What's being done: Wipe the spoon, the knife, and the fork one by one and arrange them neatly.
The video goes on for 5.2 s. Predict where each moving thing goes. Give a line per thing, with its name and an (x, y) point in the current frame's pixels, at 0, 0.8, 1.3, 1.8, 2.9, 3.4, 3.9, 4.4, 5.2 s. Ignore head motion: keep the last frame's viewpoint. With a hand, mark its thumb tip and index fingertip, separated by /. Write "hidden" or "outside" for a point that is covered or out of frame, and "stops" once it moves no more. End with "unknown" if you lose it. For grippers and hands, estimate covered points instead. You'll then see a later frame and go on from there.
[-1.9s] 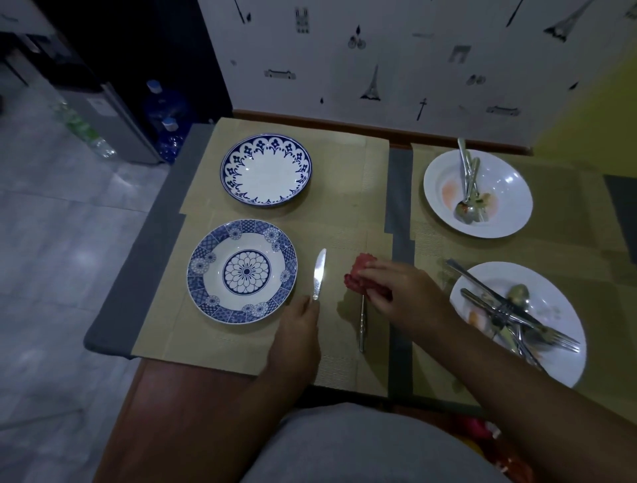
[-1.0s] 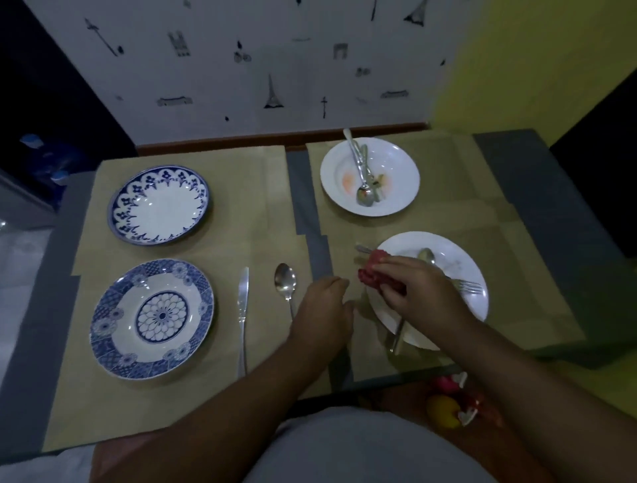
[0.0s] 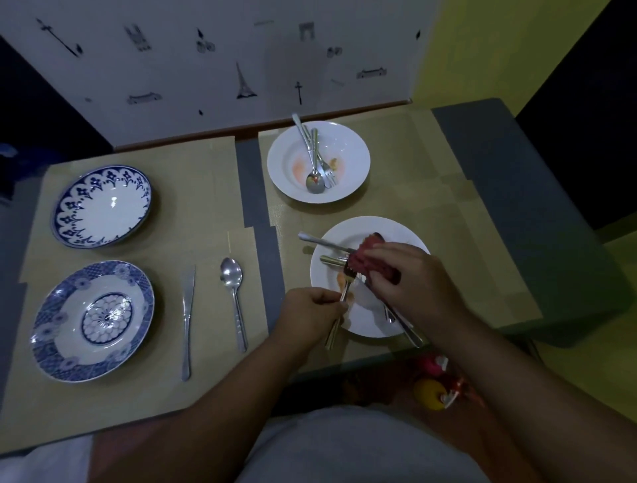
red cloth: (366, 258) (295, 243) (269, 245) (246, 274) (244, 249) (231, 275) (231, 280) (239, 276) (242, 279)
silver fork: (342, 300) (262, 305) (229, 290) (234, 306) (220, 305) (204, 303) (208, 300) (209, 288) (209, 289)
left hand: (344, 302)/(348, 299) (270, 311)/(274, 305) (237, 293)/(245, 300) (241, 306)/(249, 302) (225, 312)/(226, 300) (204, 311)/(204, 300) (203, 341)/(219, 320) (237, 328)/(240, 288) (222, 326)/(216, 289)
right hand: (375, 273)/(364, 251) (302, 264)/(289, 253) (274, 263)/(262, 247) (258, 301)/(239, 286) (249, 267)/(236, 254) (241, 293)/(225, 279) (238, 296)/(223, 282) (245, 292)/(232, 278) (248, 294)/(235, 281)

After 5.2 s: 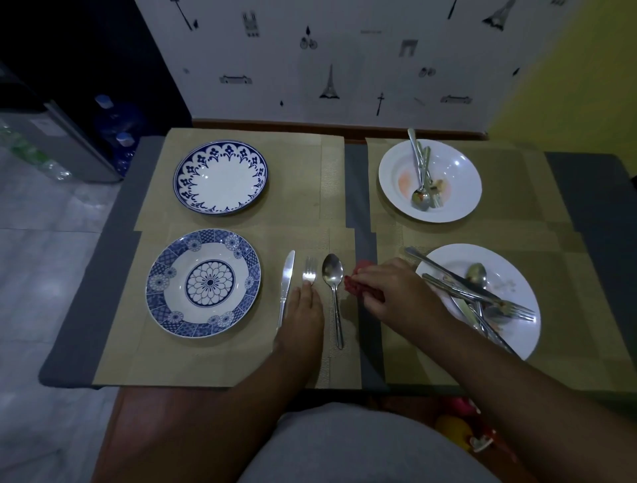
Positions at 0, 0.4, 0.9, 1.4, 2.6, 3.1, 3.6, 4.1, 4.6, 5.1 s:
red cloth: (358, 280) (377, 279) (483, 297) (534, 309) (480, 296) (399, 290) (377, 278) (405, 242) (415, 258) (477, 276)
silver fork: (309, 280) (308, 297) stops
silver table knife: (473, 321) (483, 327) (494, 334) (505, 341) (467, 328) (397, 328) (368, 320) (368, 308) (392, 296) (470, 321)
left hand: (312, 318)/(312, 281) (356, 308)/(354, 268) (447, 318)/(448, 300) (492, 325)/(474, 325) (453, 323)/(449, 328) (392, 339)/(397, 326) (364, 333)/(375, 321) (358, 326)/(371, 322) (382, 310)/(391, 314) (460, 327)/(460, 320)
right hand: (362, 296)/(351, 280) (384, 296)/(372, 281) (483, 307)/(470, 293) (535, 326)/(522, 306) (484, 309)/(473, 290) (406, 311)/(395, 290) (385, 304)/(371, 291) (405, 250)/(399, 247) (416, 274)/(409, 263) (478, 303)/(467, 288)

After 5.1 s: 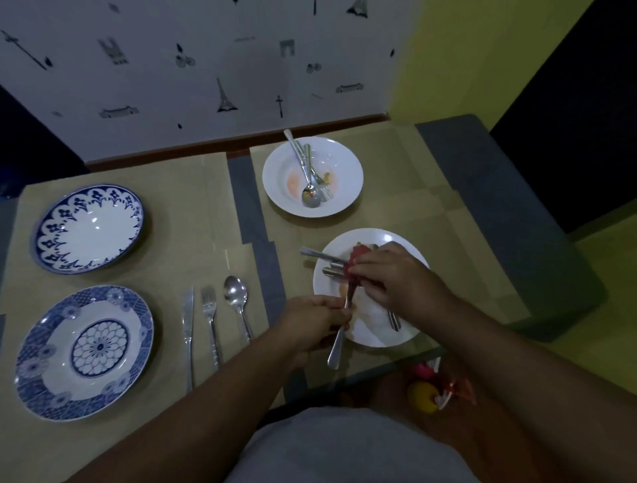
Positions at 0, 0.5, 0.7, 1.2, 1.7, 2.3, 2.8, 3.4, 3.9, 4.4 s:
red cloth: (356, 261) (374, 255) (373, 259) (391, 246) (376, 249) (371, 248) (344, 253) (354, 243) (351, 253) (311, 247)
silver table knife: (345, 311) (365, 303) (365, 306) (352, 305) (343, 272) (347, 296) (341, 312) (339, 316) (330, 309) (269, 269)
left hand: (351, 315)/(352, 307) (361, 312)/(361, 305) (360, 314)/(360, 307) (351, 315)/(353, 310) (339, 279)/(345, 285) (340, 278)/(340, 279) (343, 286)/(345, 287) (338, 294)/(343, 302) (325, 294)/(337, 291) (273, 263)/(273, 260)
right hand: (364, 286)/(350, 275) (384, 273)/(371, 271) (382, 285)/(369, 277) (397, 253)/(387, 250) (379, 255)/(371, 250) (372, 255)/(361, 245) (353, 271)/(339, 261) (362, 258)/(349, 245) (358, 268)/(345, 260) (316, 259)/(304, 251)

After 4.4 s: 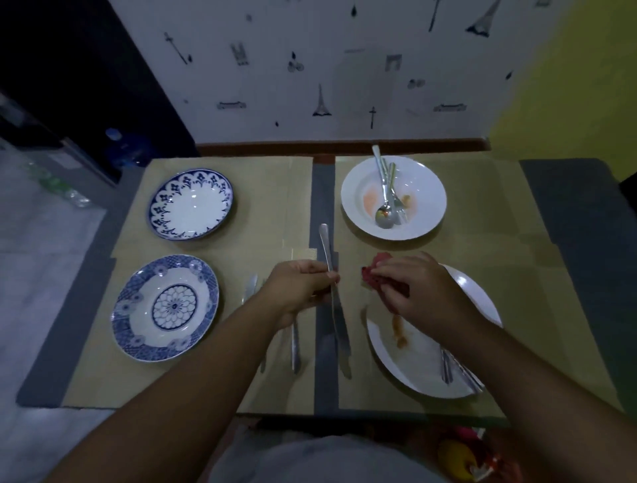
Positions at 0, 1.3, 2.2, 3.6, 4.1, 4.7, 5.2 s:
red cloth: (377, 272) (309, 261) (312, 266) (434, 307) (486, 337) (501, 336) (501, 334)
silver table knife: (332, 285) (260, 230) (249, 210) (249, 204) stops
silver fork: (416, 313) (416, 313) (416, 313) (416, 313) (416, 313) (416, 313) (428, 326)
left hand: (335, 277)/(336, 273) (271, 245)/(273, 239) (279, 231)/(258, 213) (393, 309)/(376, 264) (412, 311)/(419, 275) (418, 301)/(417, 295) (422, 323)/(431, 314)
right hand: (379, 285)/(369, 274) (311, 270)/(300, 249) (313, 277)/(302, 256) (436, 314)/(426, 293) (485, 340)/(480, 319) (496, 335)/(494, 312) (499, 333)/(494, 316)

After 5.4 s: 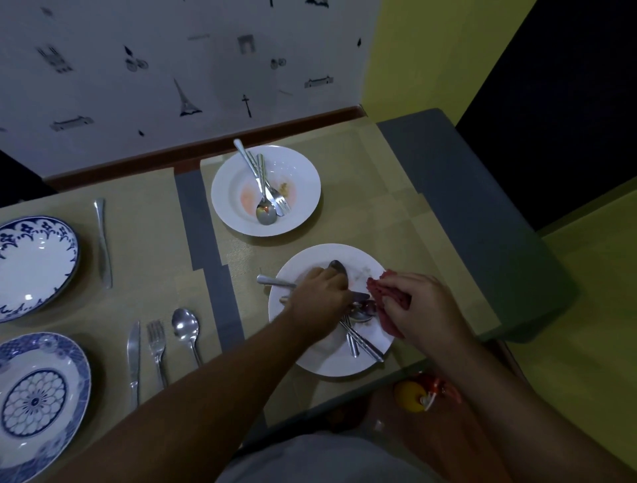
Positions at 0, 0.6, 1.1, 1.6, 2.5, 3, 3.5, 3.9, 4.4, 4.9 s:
red cloth: (385, 298) (381, 288) (323, 295) (309, 288) (307, 277) (280, 300) (286, 294) (299, 273) (285, 292) (295, 276)
silver fork: (350, 302) (340, 297) (316, 338) (303, 334) (312, 318) (304, 319) (302, 317) (300, 313) (297, 315) (287, 308)
left hand: (348, 306)/(359, 294) (334, 298)/(341, 296) (313, 345)/(322, 335) (296, 341)/(306, 334) (294, 336)/(305, 330) (285, 336)/(293, 332) (280, 334)/(288, 330) (278, 331)/(287, 327) (277, 337)/(290, 328) (269, 322)/(281, 327)
right hand: (382, 296)/(375, 280) (378, 292)/(370, 271) (331, 323)/(313, 314) (316, 313)/(298, 305) (304, 304)/(298, 300) (280, 323)/(268, 307) (294, 321)/(272, 303) (309, 299)/(290, 276) (297, 316)/(275, 299) (301, 302)/(282, 280)

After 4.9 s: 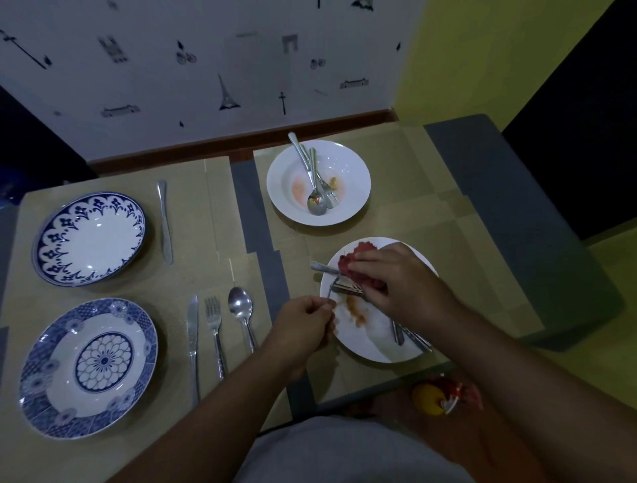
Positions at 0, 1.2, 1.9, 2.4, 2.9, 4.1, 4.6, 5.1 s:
red cloth: (357, 262) (366, 246) (351, 264) (346, 261) (336, 268) (264, 282) (270, 292) (273, 290)
silver fork: (329, 297) (335, 298) (332, 319) (330, 326) (294, 305) (206, 251) (198, 252) (178, 218)
left hand: (329, 304)/(340, 309) (334, 300)/(340, 302) (336, 305)/(327, 293) (335, 313)/(339, 308) (294, 288)/(301, 286) (194, 233)/(192, 230) (240, 271)/(218, 255) (231, 234)/(203, 220)
right hand: (362, 287)/(345, 265) (372, 266)/(356, 238) (359, 283)/(342, 258) (355, 283)/(334, 267) (341, 287)/(324, 271) (269, 297)/(252, 276) (275, 304)/(259, 281) (280, 310)/(260, 282)

